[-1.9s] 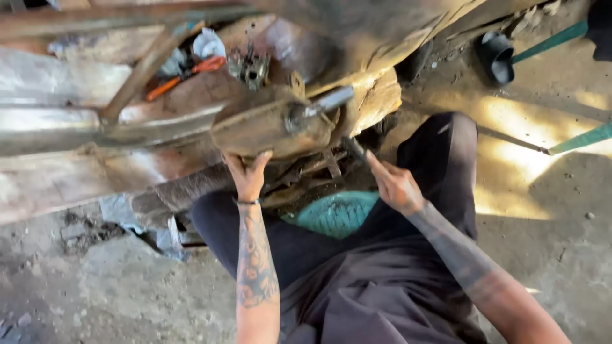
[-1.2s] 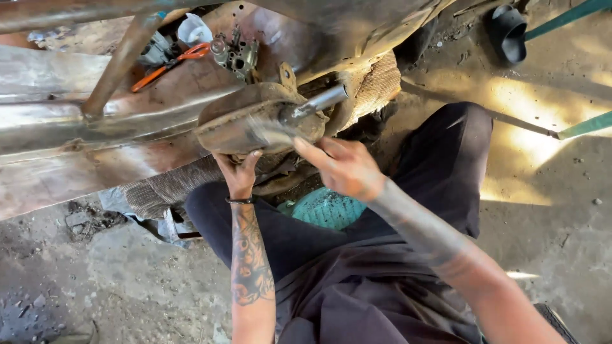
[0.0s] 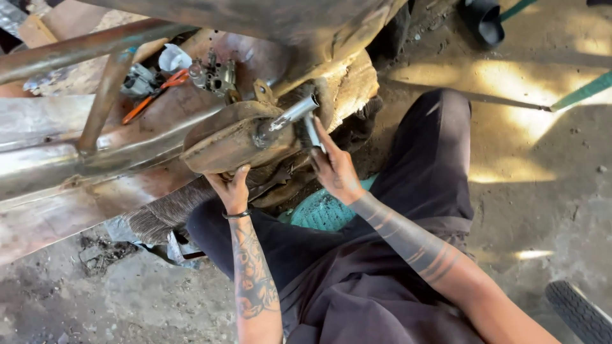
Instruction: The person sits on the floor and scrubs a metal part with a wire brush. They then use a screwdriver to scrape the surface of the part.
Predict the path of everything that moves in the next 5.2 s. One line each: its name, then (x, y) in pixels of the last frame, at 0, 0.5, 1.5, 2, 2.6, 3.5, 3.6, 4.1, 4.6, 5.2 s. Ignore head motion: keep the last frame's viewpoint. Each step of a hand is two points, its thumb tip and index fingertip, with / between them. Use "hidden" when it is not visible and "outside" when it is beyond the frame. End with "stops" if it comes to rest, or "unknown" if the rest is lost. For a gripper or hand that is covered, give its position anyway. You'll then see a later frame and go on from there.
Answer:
rusty metal muffler with shiny pipe: (239, 138) (251, 146) (253, 140) (244, 133) (236, 134) (239, 130) (239, 132) (236, 132) (244, 134) (247, 135)
wire brush with red handle: (313, 132) (328, 134) (327, 126) (312, 131) (313, 118) (325, 134) (309, 126) (318, 128) (310, 125) (311, 128)
left hand: (251, 159)/(200, 151) (257, 173)/(209, 160) (264, 168)/(209, 130) (258, 159)/(214, 112) (253, 159)/(206, 110) (249, 156)/(206, 107) (252, 156)/(208, 107) (251, 157)/(206, 107) (254, 160)/(213, 114) (259, 158)/(216, 115)
right hand: (313, 158)/(313, 124) (328, 155)/(333, 128) (321, 155)/(329, 126) (305, 162)/(318, 132) (308, 149)/(322, 114) (324, 161)/(333, 133) (308, 159)/(316, 128) (323, 155)/(322, 126) (313, 154)/(313, 123) (314, 152)/(316, 120)

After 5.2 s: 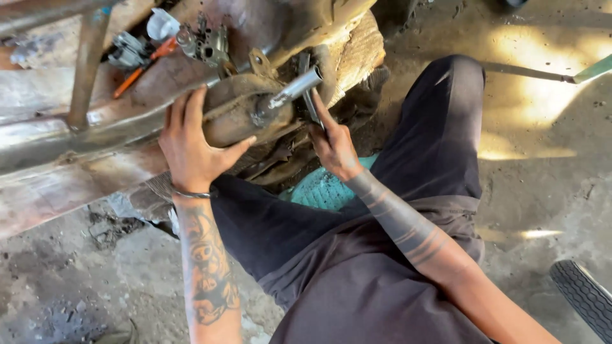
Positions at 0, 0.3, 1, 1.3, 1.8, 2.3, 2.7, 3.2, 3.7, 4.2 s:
wire brush with red handle: (310, 101) (305, 96) (316, 99) (314, 94) (320, 103) (310, 92) (310, 91) (313, 97) (313, 82) (307, 84)

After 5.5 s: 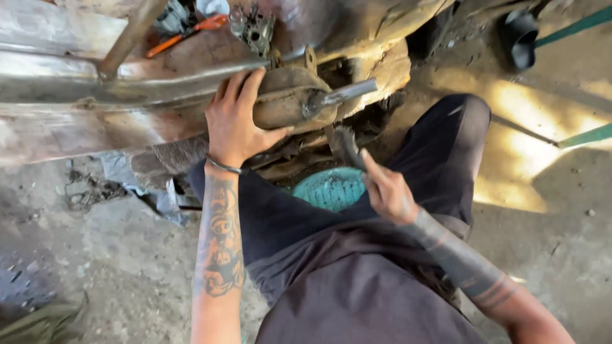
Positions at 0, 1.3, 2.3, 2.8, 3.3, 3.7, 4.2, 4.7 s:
rusty metal muffler with shiny pipe: (279, 98) (274, 99) (273, 89) (273, 86) (278, 90) (286, 108) stops
wire brush with red handle: (349, 150) (378, 86) (339, 105) (328, 99) (370, 60) (338, 115) (331, 125) (349, 104)
left hand: (287, 124)/(262, 66) (279, 125)/(258, 69) (276, 121)/(254, 60) (277, 116)/(251, 56) (284, 120)/(258, 59) (301, 130)/(275, 83) (292, 139)/(274, 84) (293, 141)/(272, 87)
right hand: (363, 176)/(359, 152) (371, 125)/(387, 96) (344, 135)/(342, 116) (342, 124)/(336, 103) (368, 112)/(379, 69) (372, 164)/(354, 127) (350, 171)/(335, 125) (375, 155)/(356, 114)

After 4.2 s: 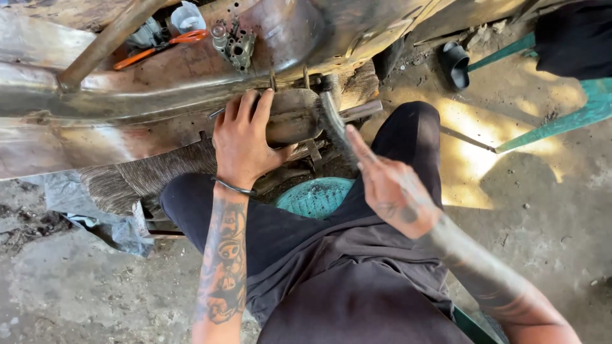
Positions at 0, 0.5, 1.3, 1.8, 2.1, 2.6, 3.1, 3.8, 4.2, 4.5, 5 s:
rusty metal muffler with shiny pipe: (282, 117) (284, 117) (279, 118) (283, 118) (281, 118) (278, 114) (279, 112) (272, 102) (270, 106) stops
wire brush with red handle: (335, 126) (347, 108) (353, 145) (361, 114) (343, 146) (343, 147) (334, 142) (342, 116) (346, 144) (328, 132) (322, 125)
left hand: (286, 146)/(270, 91) (287, 149)/(270, 94) (287, 146)/(269, 92) (290, 145)/(269, 90) (286, 142)/(268, 90) (284, 141)/(266, 86) (284, 141)/(264, 85) (278, 137)/(259, 78) (283, 138)/(258, 79) (280, 138)/(262, 81) (278, 136)/(257, 79)
right hand: (355, 169)/(340, 126) (373, 155)/(356, 116) (367, 178)/(364, 139) (365, 155)/(370, 122) (357, 179)/(353, 152) (356, 172)/(351, 148) (346, 169)/(342, 147) (355, 153)/(360, 121) (360, 171)/(358, 144) (340, 161)/(339, 132) (329, 154)/(330, 131)

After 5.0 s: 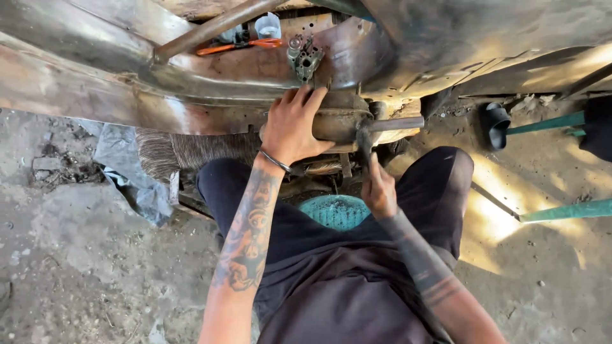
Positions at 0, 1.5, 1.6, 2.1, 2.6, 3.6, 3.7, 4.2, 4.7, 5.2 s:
wire brush with red handle: (365, 145) (350, 172) (362, 160) (366, 140) (381, 134) (379, 152) (364, 142) (374, 139) (403, 133) (422, 126)
left hand: (326, 145)/(325, 91) (327, 141)/(322, 89) (327, 141)/(322, 87) (326, 131)/(319, 84) (330, 144)/(323, 89) (327, 139)/(325, 88) (326, 141)/(326, 88) (324, 142)/(326, 87) (327, 145)/(327, 94) (327, 146)/(329, 94)
right hand: (364, 173)/(371, 153) (359, 201)/(356, 177) (364, 190)/(368, 169) (368, 171)/(378, 146) (380, 166)/(392, 137) (379, 173)/(386, 153) (367, 162)/(369, 147) (377, 161)/(380, 135) (403, 150)/(409, 134) (416, 147)/(424, 127)

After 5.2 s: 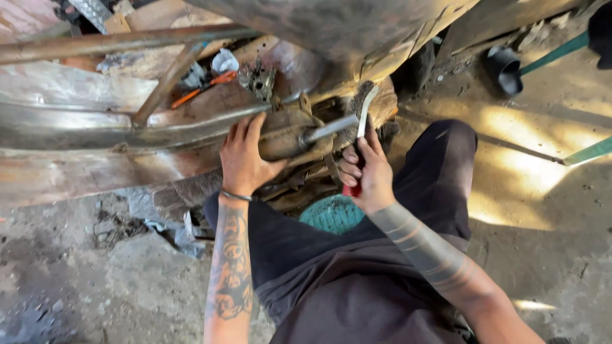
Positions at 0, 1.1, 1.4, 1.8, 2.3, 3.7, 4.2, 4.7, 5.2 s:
rusty metal muffler with shiny pipe: (277, 135) (282, 137) (283, 139) (278, 134) (274, 132) (289, 151) (291, 174) (290, 171) (287, 179)
wire brush with red handle: (362, 117) (349, 139) (363, 131) (326, 167) (322, 132) (383, 152) (381, 148) (370, 184) (354, 197)
left hand: (284, 160)/(264, 115) (288, 165)/(266, 117) (287, 164)/(265, 115) (284, 161)/(264, 113) (281, 158)/(260, 112) (296, 171)/(275, 129) (310, 197)/(292, 172) (315, 193)/(292, 174) (310, 196)/(284, 180)
right hand: (361, 140)/(367, 116) (347, 149)/(352, 130) (352, 151)/(351, 138) (326, 192)/(334, 159) (335, 157)/(328, 143) (417, 181)/(397, 148) (418, 151)/(399, 140) (382, 219)/(382, 183) (372, 230)/(364, 193)

